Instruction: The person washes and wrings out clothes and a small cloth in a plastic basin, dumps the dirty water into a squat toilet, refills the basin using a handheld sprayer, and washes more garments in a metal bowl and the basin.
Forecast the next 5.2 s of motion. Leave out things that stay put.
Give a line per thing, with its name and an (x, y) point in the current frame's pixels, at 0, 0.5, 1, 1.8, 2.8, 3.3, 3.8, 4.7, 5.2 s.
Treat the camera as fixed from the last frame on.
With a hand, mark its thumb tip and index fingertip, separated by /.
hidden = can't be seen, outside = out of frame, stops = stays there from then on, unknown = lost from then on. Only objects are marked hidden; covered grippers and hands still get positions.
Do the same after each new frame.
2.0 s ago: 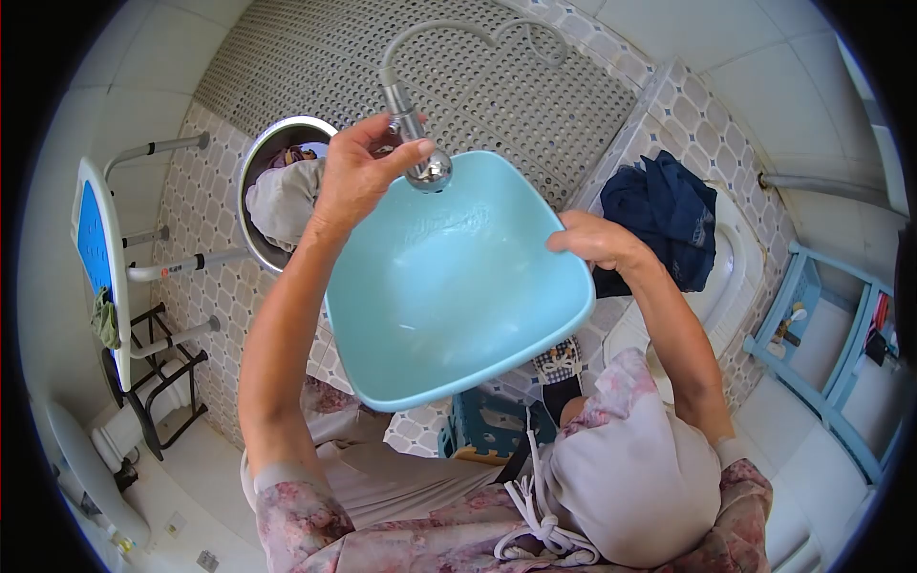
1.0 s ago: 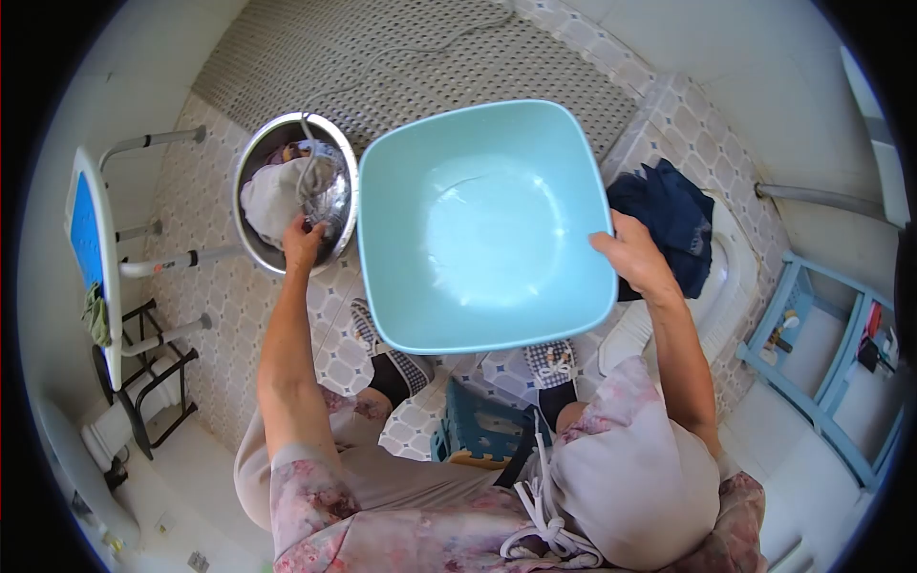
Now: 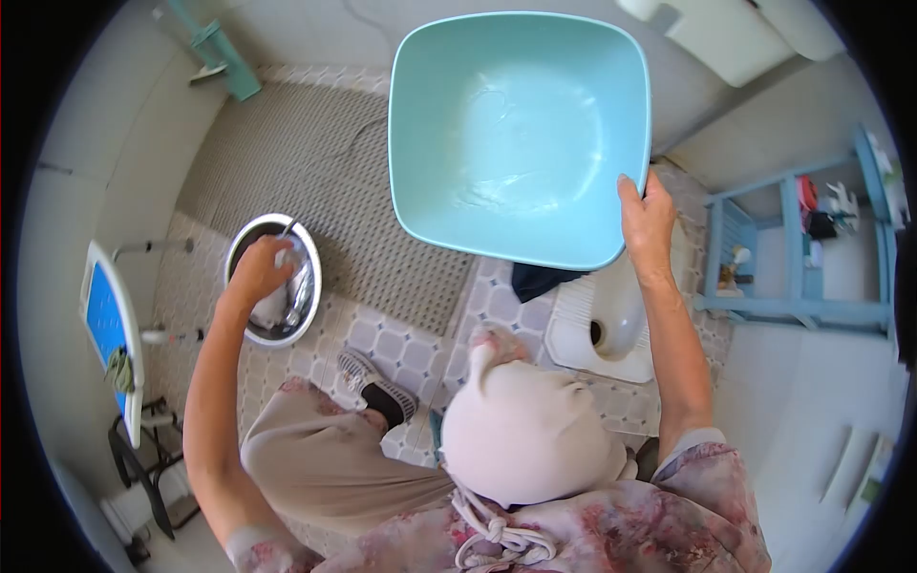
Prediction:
light blue plastic basin: (521, 140) (721, 238) (725, 300) (681, 300) (696, 292) (508, 198) (400, 228) (318, 239) (318, 239)
stainless steel bowl: (274, 281) (274, 281) (274, 281) (274, 281) (274, 281) (274, 281) (274, 279) (274, 288) (290, 297)
left hand: (288, 267)/(287, 246) (357, 332)/(364, 292) (352, 312)/(358, 277) (325, 301)/(328, 267) (247, 298)/(243, 280) (247, 298)/(241, 284) (251, 315)/(236, 304) (283, 341)/(253, 345) (286, 354)/(267, 347)
right hand: (623, 175)/(622, 166) (779, 290)/(778, 280) (755, 296)/(761, 284) (708, 274)/(711, 267) (763, 296)/(768, 278) (614, 183)/(608, 174) (470, 201)/(469, 201) (310, 281)/(303, 282) (318, 300)/(310, 295)

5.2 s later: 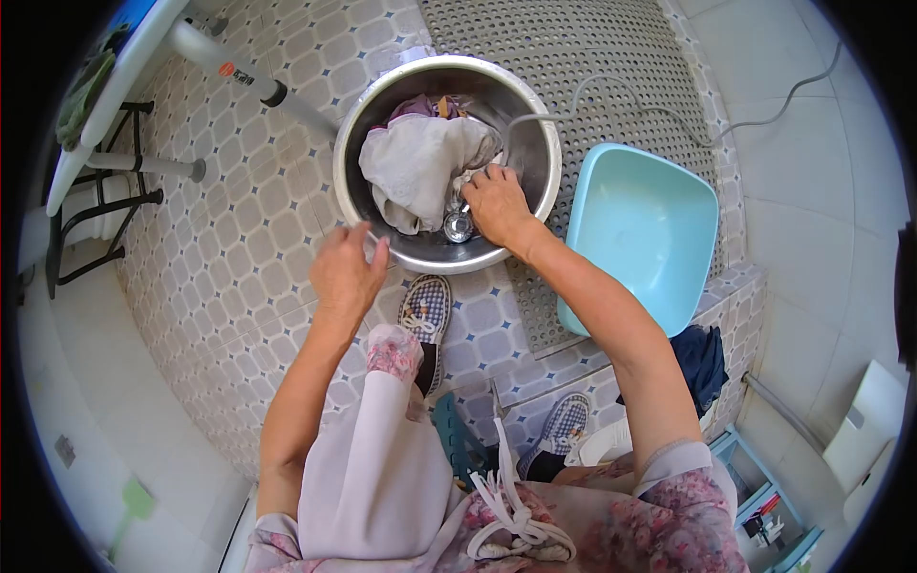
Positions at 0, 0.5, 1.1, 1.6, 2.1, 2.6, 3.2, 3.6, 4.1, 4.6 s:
chrome handheld sprayer: (466, 209) (481, 203) (486, 151) (493, 161) (562, 184) (628, 271) (629, 282) (633, 280) (630, 270) (630, 270)
bundle of grey and purple clothes: (420, 162) (442, 158) (432, 179) (449, 173) (452, 187) (461, 185) (468, 191) (464, 189) (460, 191) (404, 128)
left hand: (386, 247)/(363, 209) (432, 171)/(422, 127) (413, 174)/(401, 144) (497, 185)/(484, 130) (483, 180)/(467, 152) (486, 184)/(462, 150) (457, 159)/(442, 161) (452, 161)/(440, 163) (460, 139)/(461, 144) (262, 133)/(326, 54)
right hand: (475, 209)/(469, 190) (474, 217)/(490, 204) (500, 146)/(525, 165) (509, 186)/(525, 170) (583, 214)/(592, 195) (643, 282)/(643, 269) (636, 271)/(632, 264) (637, 267)/(630, 257) (562, 190)/(554, 152) (466, 144)/(468, 119)

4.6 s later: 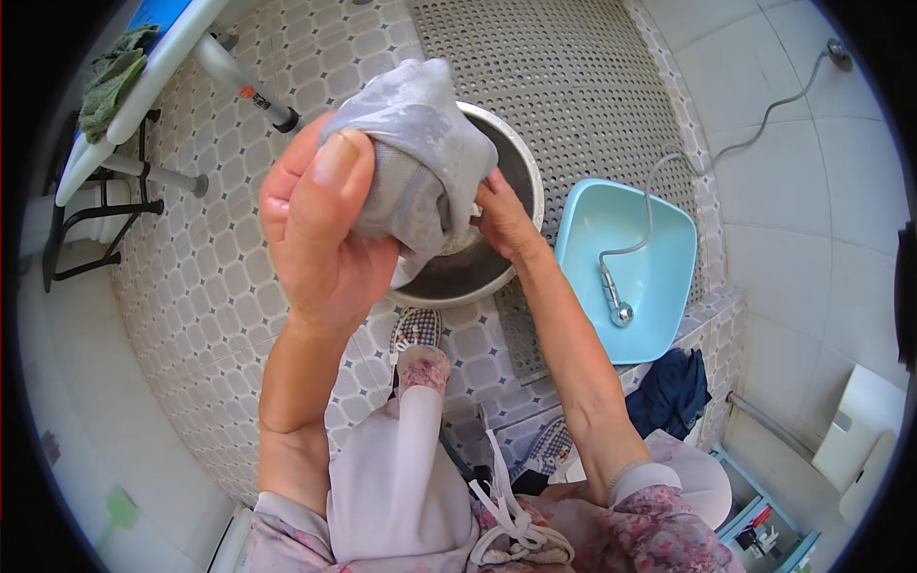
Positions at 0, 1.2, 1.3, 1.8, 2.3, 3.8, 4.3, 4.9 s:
bundle of grey and purple clothes: (413, 165) (438, 207) (439, 211) (435, 201) (437, 206) (455, 276) (439, 250) (418, 185)
left hand: (322, 164)/(374, 106) (419, 184)/(419, 155) (418, 177)/(420, 151) (416, 167)/(422, 142) (418, 174)/(417, 150) (406, 219)/(428, 223) (417, 232)/(391, 198) (401, 159)/(390, 143)
right hand: (462, 180)/(463, 155) (427, 196)/(439, 161) (426, 190)/(437, 157) (426, 183)/(436, 152) (430, 190)/(440, 156) (382, 227)/(398, 226) (431, 217)/(445, 181) (436, 143)/(452, 130)

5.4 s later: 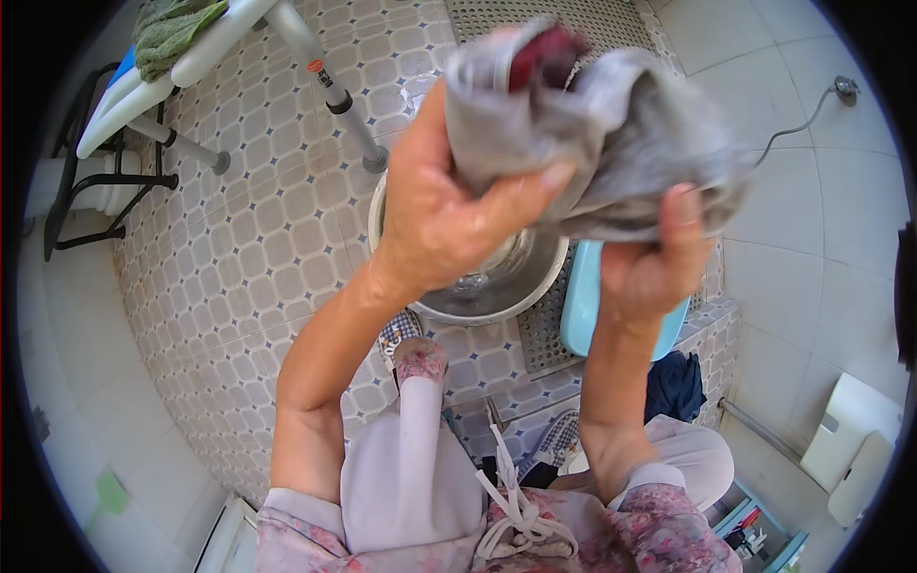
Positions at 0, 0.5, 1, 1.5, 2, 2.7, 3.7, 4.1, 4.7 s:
bundle of grey and purple clothes: (587, 136) (467, 231) (462, 215) (529, 210) (486, 212) (505, 229) (502, 246) (485, 243) (511, 259)
left hand: (560, 177)/(526, 66) (457, 258)/(468, 216) (476, 251)/(492, 217) (492, 283)/(442, 180) (425, 192)/(431, 180) (514, 245)/(502, 187) (508, 274)/(487, 204) (463, 235)/(486, 226) (517, 258)/(518, 238)
right hand: (667, 187)/(690, 122) (477, 255)/(488, 233) (484, 246)/(494, 198) (615, 230)/(603, 193) (569, 244)/(589, 203) (509, 261)/(518, 197) (535, 195)/(509, 195) (566, 188)/(555, 184) (490, 195)/(494, 195)

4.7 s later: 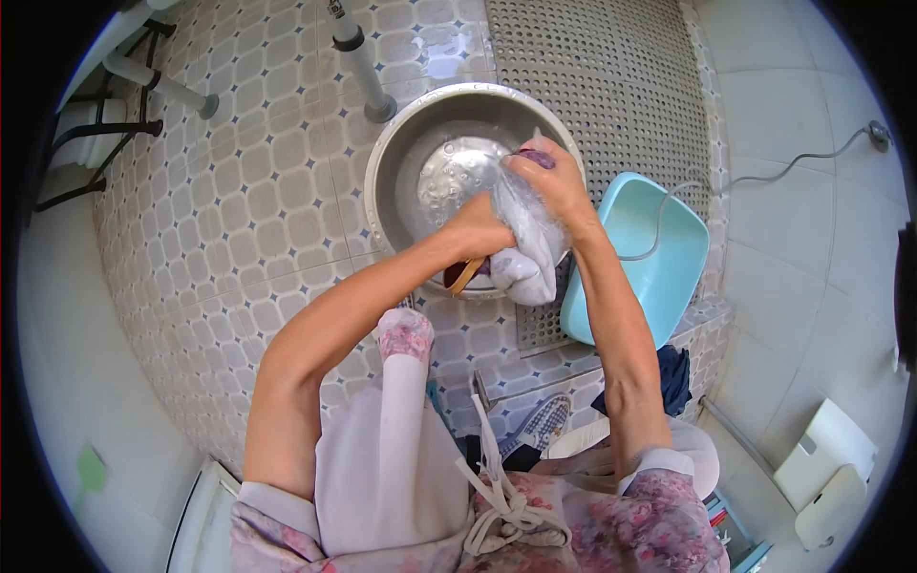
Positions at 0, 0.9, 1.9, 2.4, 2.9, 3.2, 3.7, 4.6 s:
bundle of grey and purple clothes: (524, 233) (446, 176) (503, 196) (491, 202) (492, 204) (539, 272) (527, 252) (567, 308)
left hand: (530, 233)/(532, 211) (401, 168)/(451, 196) (447, 143)/(483, 141) (470, 155)/(474, 124) (510, 188)/(492, 143) (557, 298)/(571, 265) (549, 329)/(563, 321) (585, 336)/(609, 312)
right hand: (511, 161)/(514, 160) (449, 122)/(463, 108) (586, 198)/(579, 179) (559, 206)/(531, 188) (555, 221)/(499, 194) (519, 224)/(509, 197) (476, 218)/(468, 224) (545, 202)/(525, 228)

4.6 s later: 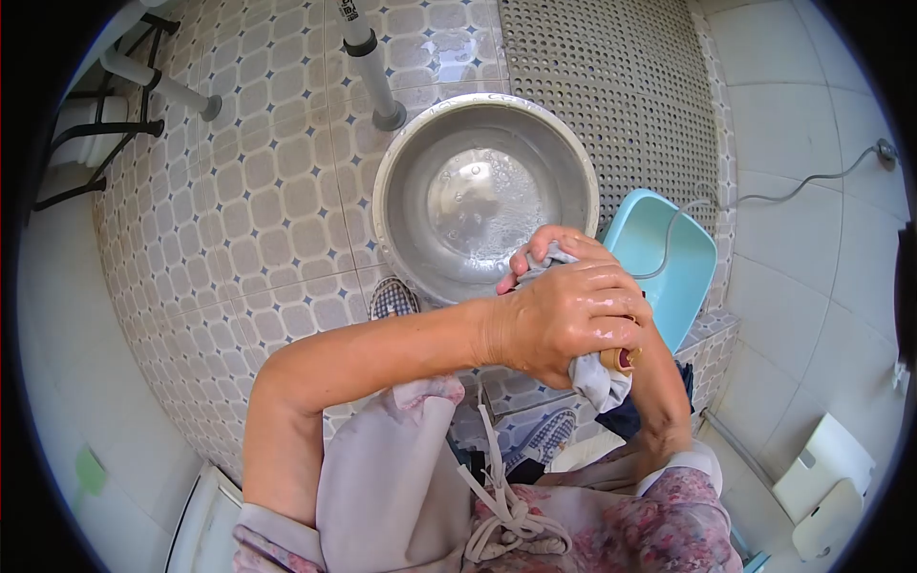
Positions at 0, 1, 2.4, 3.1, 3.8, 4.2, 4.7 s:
stainless steel bowl: (484, 201) (484, 201) (494, 203) (483, 218) (523, 296) (567, 315) (617, 302)
bundle of grey and purple clothes: (585, 337) (553, 316) (436, 285) (251, 241) (163, 269) (563, 416) (369, 214)
left hand: (601, 365)/(629, 344) (580, 391)/(588, 377) (407, 208)/(422, 187) (172, 212)/(195, 192) unknown
right hand: (564, 226)/(543, 251) (497, 283)/(509, 297) (560, 282)/(554, 297) (523, 294)/(518, 286) (546, 389)/(540, 379) (564, 409)/(563, 402) (575, 411)/(564, 387)

